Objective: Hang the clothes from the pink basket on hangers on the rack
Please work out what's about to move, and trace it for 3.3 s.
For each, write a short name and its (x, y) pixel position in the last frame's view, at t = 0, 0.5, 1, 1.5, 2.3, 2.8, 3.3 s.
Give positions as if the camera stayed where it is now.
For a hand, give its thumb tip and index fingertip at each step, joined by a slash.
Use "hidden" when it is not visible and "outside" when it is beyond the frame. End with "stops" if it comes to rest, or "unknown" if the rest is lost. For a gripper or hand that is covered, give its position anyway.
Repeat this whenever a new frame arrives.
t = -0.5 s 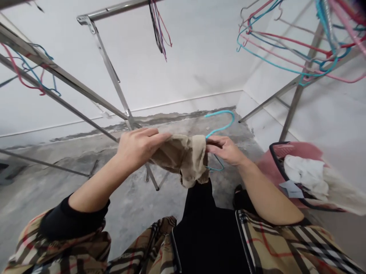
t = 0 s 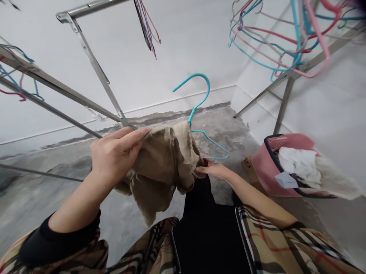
khaki shirt: (160, 167) (163, 160) (166, 161) (174, 155) (181, 159) (181, 160) (192, 153)
turquoise wire hanger: (190, 131) (156, 129) (157, 131) (155, 124) (144, 125) (164, 125) (177, 101)
left hand: (137, 136)/(146, 128) (116, 141)/(120, 131) (130, 146)/(132, 141) (131, 143)/(132, 138) (126, 145)/(126, 140) (143, 144)/(147, 141) (147, 137)/(149, 130)
right hand: (198, 167)/(194, 158) (215, 144)/(212, 140) (226, 141)/(221, 126) (219, 130)/(209, 124) (227, 129)/(211, 124) (208, 131)/(213, 139) (210, 116)/(204, 125)

